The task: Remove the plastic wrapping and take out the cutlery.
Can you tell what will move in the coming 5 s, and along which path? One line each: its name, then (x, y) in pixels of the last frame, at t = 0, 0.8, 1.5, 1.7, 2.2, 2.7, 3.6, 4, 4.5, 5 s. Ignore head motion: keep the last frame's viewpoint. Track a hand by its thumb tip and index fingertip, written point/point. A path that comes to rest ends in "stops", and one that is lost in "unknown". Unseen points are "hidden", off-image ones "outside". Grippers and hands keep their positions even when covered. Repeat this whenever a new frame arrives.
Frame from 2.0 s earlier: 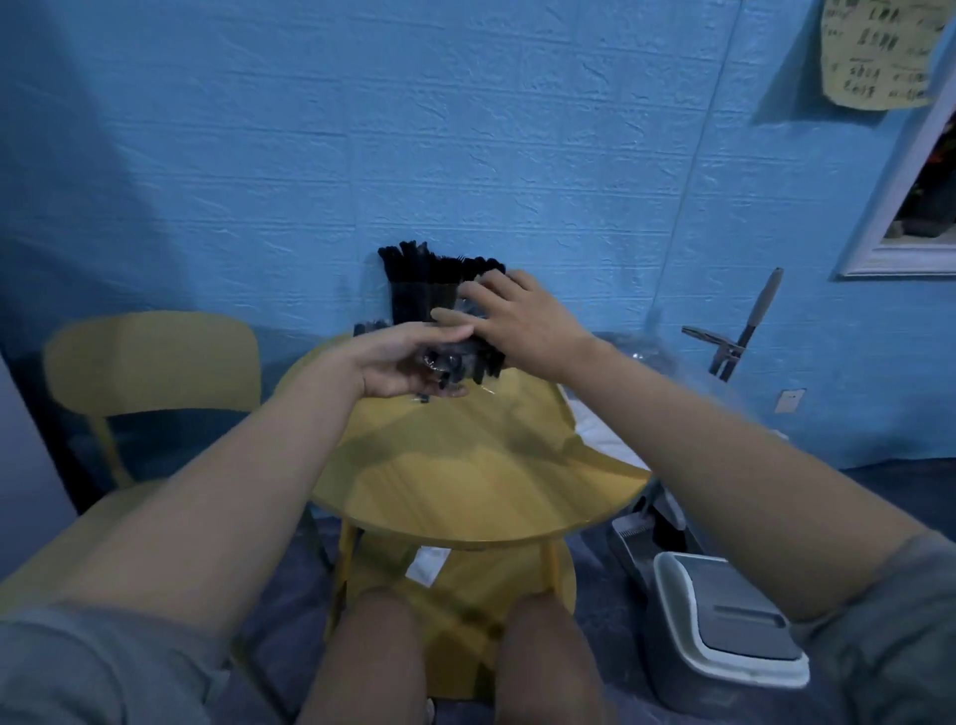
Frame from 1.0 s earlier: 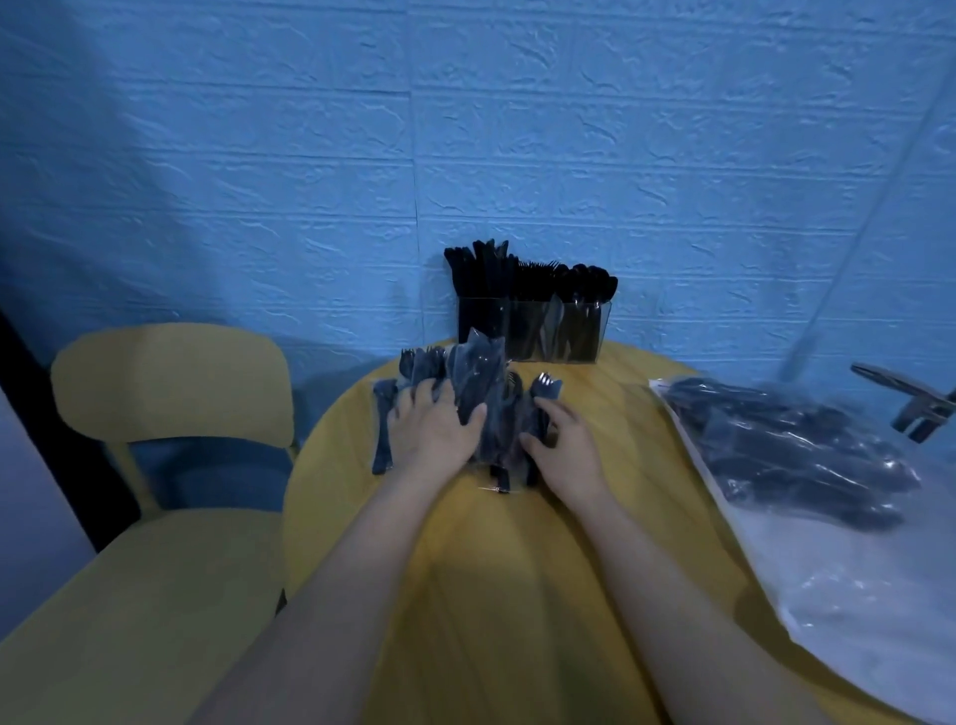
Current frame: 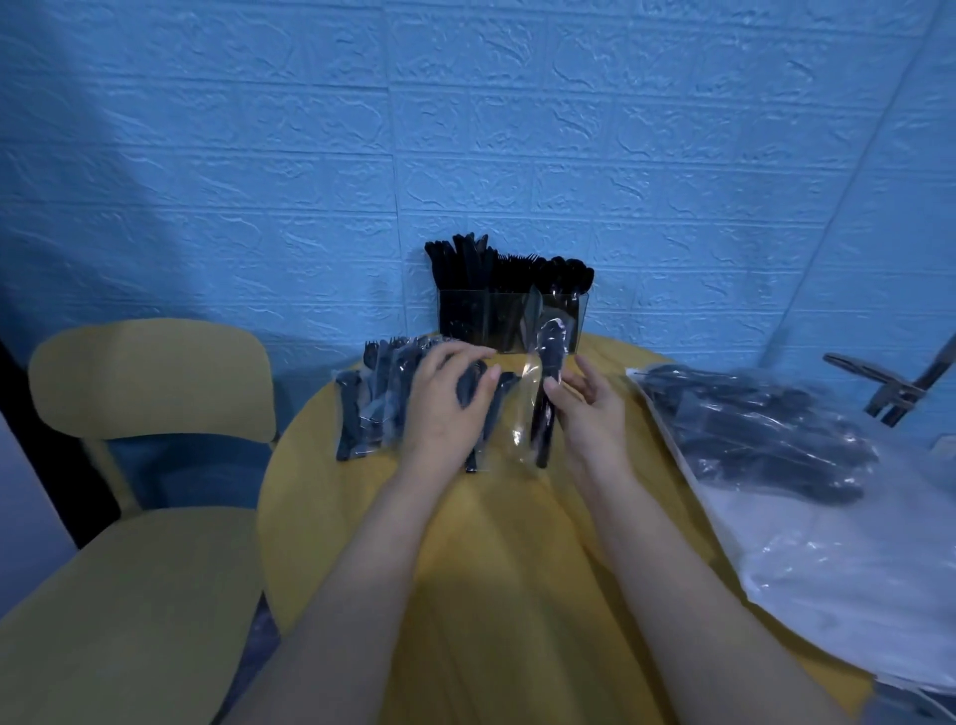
black plastic cutlery set: (548, 386) (522, 443) (498, 503) (500, 506) (520, 469) (512, 474) (479, 416) (488, 419) (489, 420) (499, 419)
clear plastic wrapper: (542, 386) (514, 406) (504, 472) (508, 474) (524, 442) (512, 441) (483, 377) (486, 383) (484, 387) (420, 388)
left hand: (494, 365)/(494, 350) (494, 376)/(488, 365) (535, 422)/(531, 390) (533, 420)/(530, 387) (531, 431)/(536, 414) (514, 428)/(526, 415) (418, 374)/(421, 375) (421, 367)/(445, 371) (413, 373)/(437, 378) (363, 384)/(385, 384)
right hand: (546, 382)/(571, 355) (534, 401)/(528, 383) (538, 399)/(539, 381) (541, 398)/(540, 381) (578, 385)/(569, 378) (566, 378)/(582, 362) (573, 376)/(568, 368) (554, 390)/(545, 385) (560, 384)/(553, 384) (566, 382)/(559, 380)

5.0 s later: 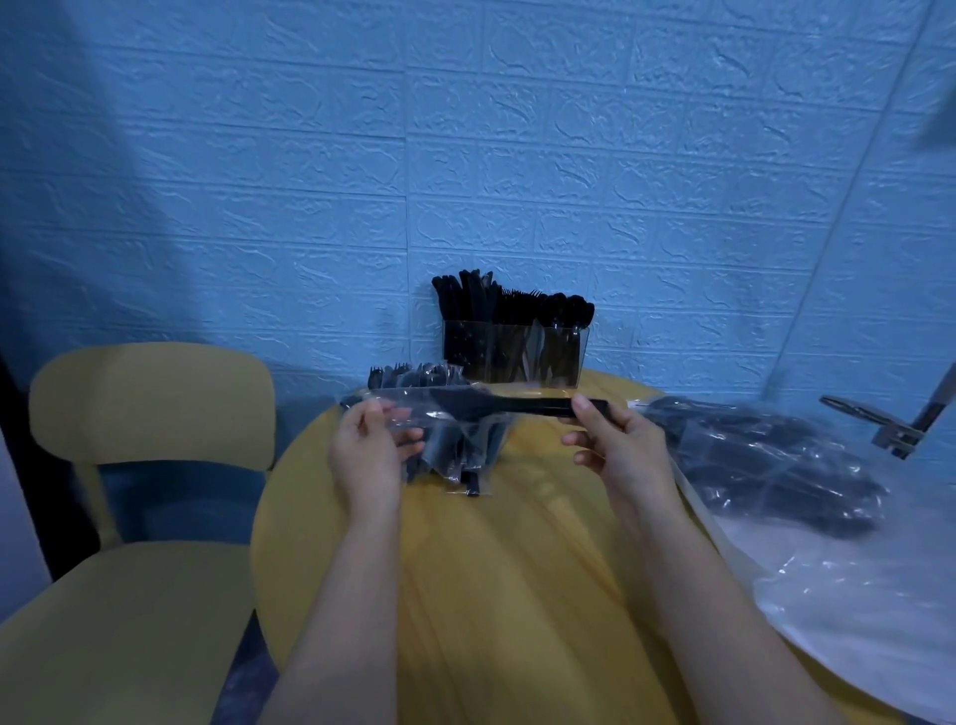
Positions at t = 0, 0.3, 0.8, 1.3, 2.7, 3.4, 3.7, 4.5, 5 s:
black plastic cutlery set: (515, 405) (544, 400) (494, 517) (529, 520) stops
clear plastic wrapper: (426, 407) (349, 401) (459, 364) (585, 384) hidden hidden hidden hidden hidden
black plastic cutlery set: hidden hidden hidden hidden (513, 415) (508, 468) (518, 484) stops
clear plastic wrapper: hidden hidden hidden hidden (503, 401) (508, 458) (517, 475) stops
left hand: (370, 400)/(392, 402) (283, 445)/(304, 434) (429, 394)/(420, 394) (539, 413)/(528, 413) (457, 380)/(462, 378) (508, 407)/(494, 375) (522, 416)/(524, 397) (544, 439)/(547, 398) (541, 449)/(547, 428)
right hand: (572, 400)/(565, 400) (599, 400)/(595, 406) (540, 499)/(567, 516) (569, 417)/(565, 405) (520, 430)/(525, 386) (527, 409)/(534, 371) (542, 409)/(535, 379) (549, 402)/(547, 398) (598, 383)/(586, 385)

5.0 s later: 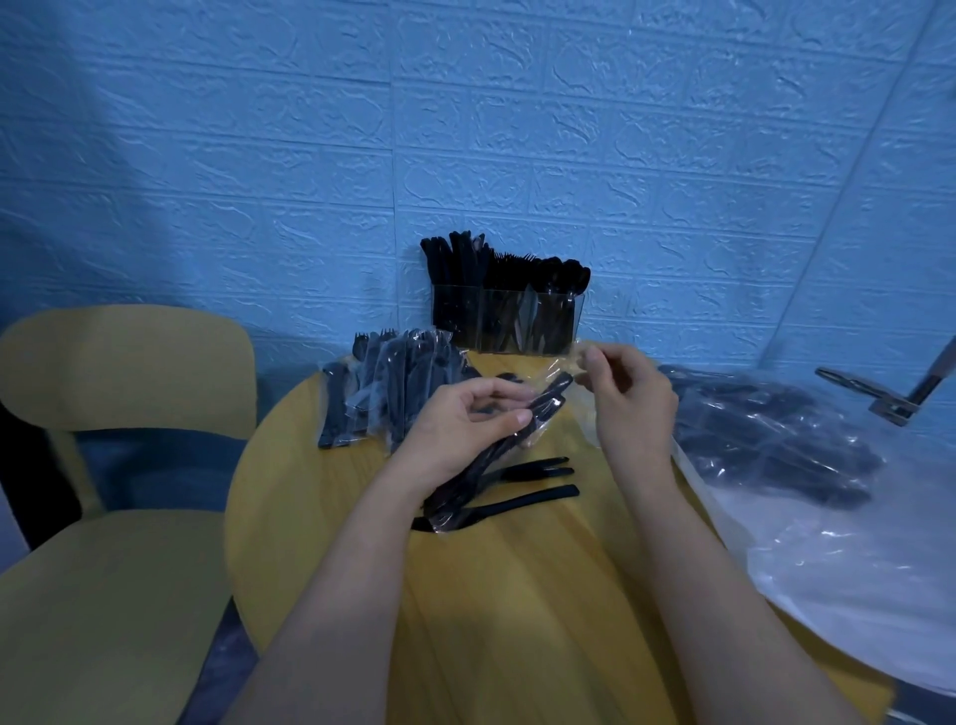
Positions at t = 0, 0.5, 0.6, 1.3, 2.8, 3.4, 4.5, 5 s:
black plastic cutlery set: (497, 451) (476, 456) (474, 455) (503, 364) (563, 359) (499, 478) (508, 486) (508, 486)
clear plastic wrapper: (500, 448) (479, 453) (476, 453) (503, 360) (385, 351) (502, 324) (598, 390) (589, 389)
left hand: (530, 416)/(536, 394) (516, 414)/(520, 392) (519, 414)/(523, 390) (426, 350)/(433, 356) (293, 375)/(302, 374) (443, 354)/(438, 357) (461, 420)/(435, 402) (456, 368)/(459, 367)
right hand: (592, 348)/(579, 350) (528, 379)/(533, 366) (527, 386)/(528, 377) (585, 363)/(585, 359) (611, 374)/(608, 370) (539, 461)/(548, 468) (623, 409)/(635, 389) (521, 373)/(513, 393)

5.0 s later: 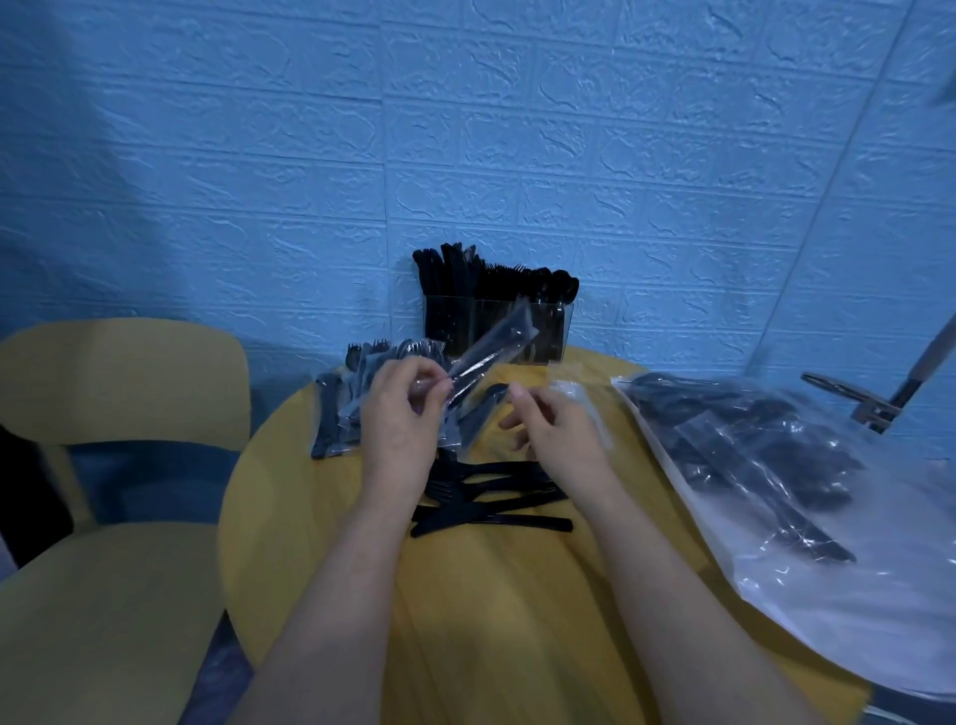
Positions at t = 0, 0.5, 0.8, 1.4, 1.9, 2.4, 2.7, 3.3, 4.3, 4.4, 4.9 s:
black plastic cutlery set: (475, 366) (495, 392) (494, 372) (488, 423) (508, 375) (492, 371) (487, 373) (486, 388) (484, 474) (489, 474) (503, 488)
clear plastic wrapper: (484, 356) (487, 389) (478, 357) (498, 412) (509, 373) (493, 368) (488, 370) (486, 383) (445, 316) (473, 328) (567, 344)
left hand: (446, 379)/(449, 378) (457, 371)/(453, 345) (497, 376)/(481, 353) (499, 401)/(511, 369) (434, 361)/(437, 357) (413, 365)/(426, 361) (399, 366)/(404, 364) (416, 372)/(413, 366) (393, 368)/(381, 358) (422, 375)/(413, 366) (509, 402)/(499, 393)
right hand: (510, 383)/(503, 403) (516, 396)/(505, 383) (494, 395)/(494, 378) (529, 365)/(529, 332) (586, 362)/(586, 352) (570, 372)/(569, 367) (573, 360)/(549, 365) (544, 394)/(543, 384) (538, 443)/(541, 451) (535, 451)/(546, 461) (540, 394)/(540, 388)

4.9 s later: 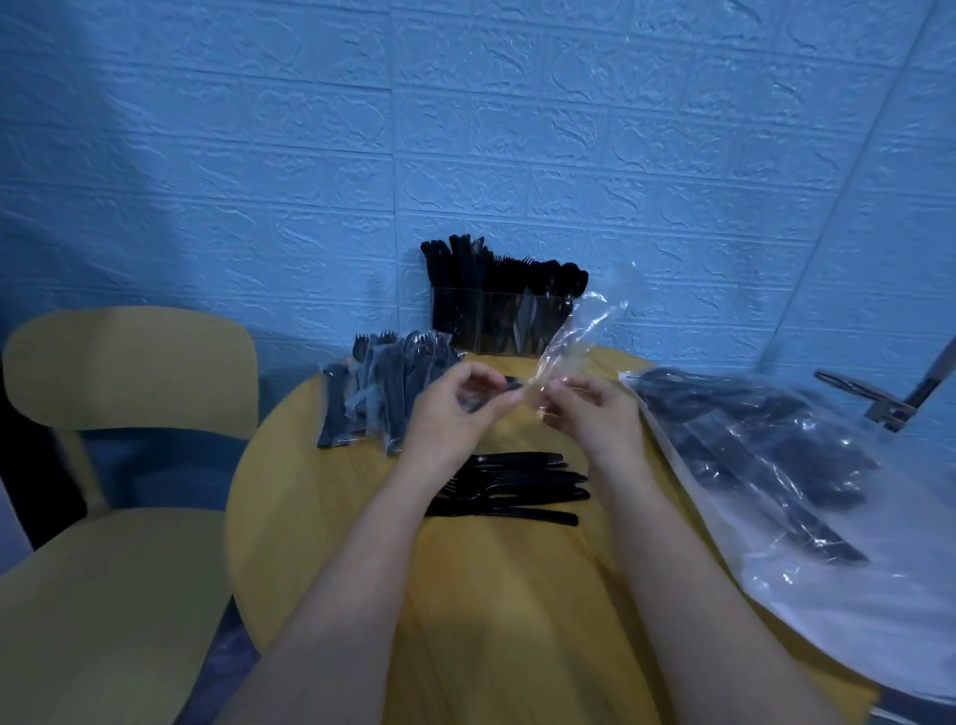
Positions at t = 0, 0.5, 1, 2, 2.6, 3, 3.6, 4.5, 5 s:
clear plastic wrapper: (575, 336) (590, 390) (592, 380) (576, 406) stops
black plastic cutlery set: hidden hidden (395, 358) (481, 402) (485, 422) (486, 421) (490, 424) (503, 377) (478, 374)
clear plastic wrapper: hidden hidden (398, 354) (481, 392) (490, 419) (488, 416) (493, 420) (510, 370) (484, 366)
left hand: (516, 395)/(505, 385) (416, 407)/(382, 388) (386, 378)/(378, 363) (471, 366)/(460, 342) (502, 385)/(512, 361) (510, 394)/(521, 363) (507, 390)/(510, 357) (457, 372)/(452, 371) (432, 360)/(429, 359)
right hand: (546, 387)/(547, 382) (611, 412)/(621, 399) (583, 385)/(589, 374) (482, 408)/(486, 382) (523, 377)/(523, 346) (532, 369)/(527, 362) (538, 371)/(543, 334) (621, 350)/(605, 355) (555, 369)/(557, 357)

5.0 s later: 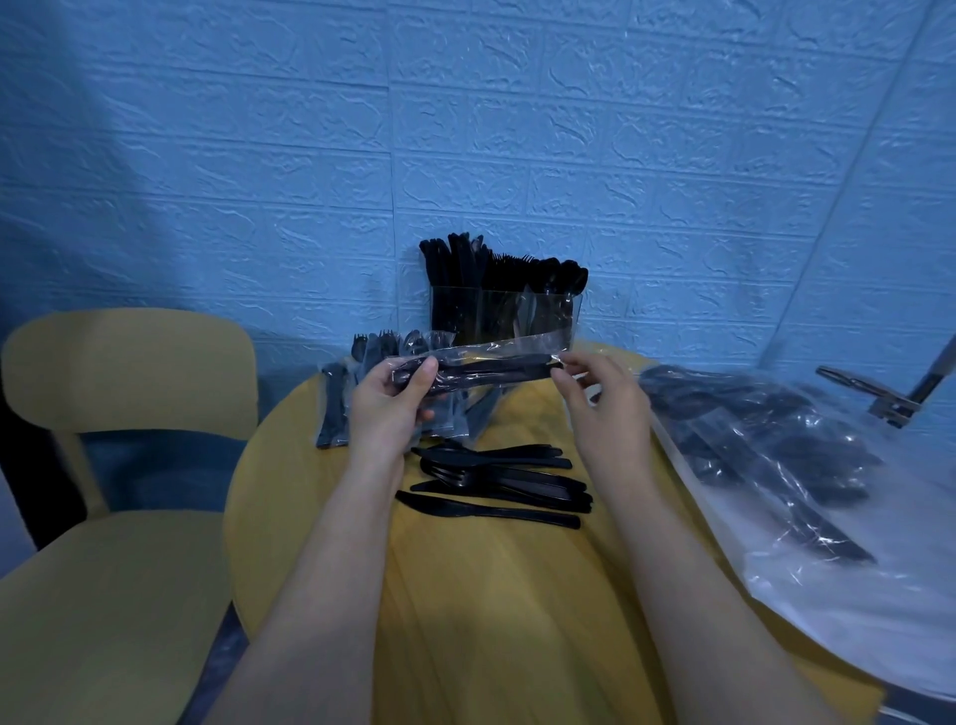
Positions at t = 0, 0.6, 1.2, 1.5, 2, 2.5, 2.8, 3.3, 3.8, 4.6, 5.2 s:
black plastic cutlery set: (478, 372) (496, 381) (492, 374) (503, 370) (496, 372) (511, 374) (537, 371) (494, 506) (498, 518) stops
clear plastic wrapper: (484, 365) (501, 375) (496, 370) (506, 364) (497, 366) (412, 370) (335, 345) (455, 317) (553, 341) (580, 379) (583, 374)
wrapped black cutlery packet: hidden hidden hidden hidden hidden hidden hidden hidden hidden (412, 353) (511, 429)
left hand: (431, 358)/(428, 358) (430, 357)/(464, 353) (410, 356)/(419, 352) (429, 355)/(436, 340) (412, 361)/(415, 357) (330, 385)/(332, 380) (275, 402)/(276, 402) (412, 364)/(406, 353) (505, 388)/(496, 385) (393, 371)/(391, 360) (497, 421)/(512, 408)
right hand: (556, 367)/(558, 354) (568, 369)/(558, 367) (557, 376)/(555, 363) (569, 376)/(569, 362) (563, 372)/(560, 364) (578, 370)/(573, 360) (600, 375)/(593, 376) (532, 472)/(545, 479) (540, 383)/(534, 377) (559, 379)/(567, 357) (521, 421)/(514, 419)

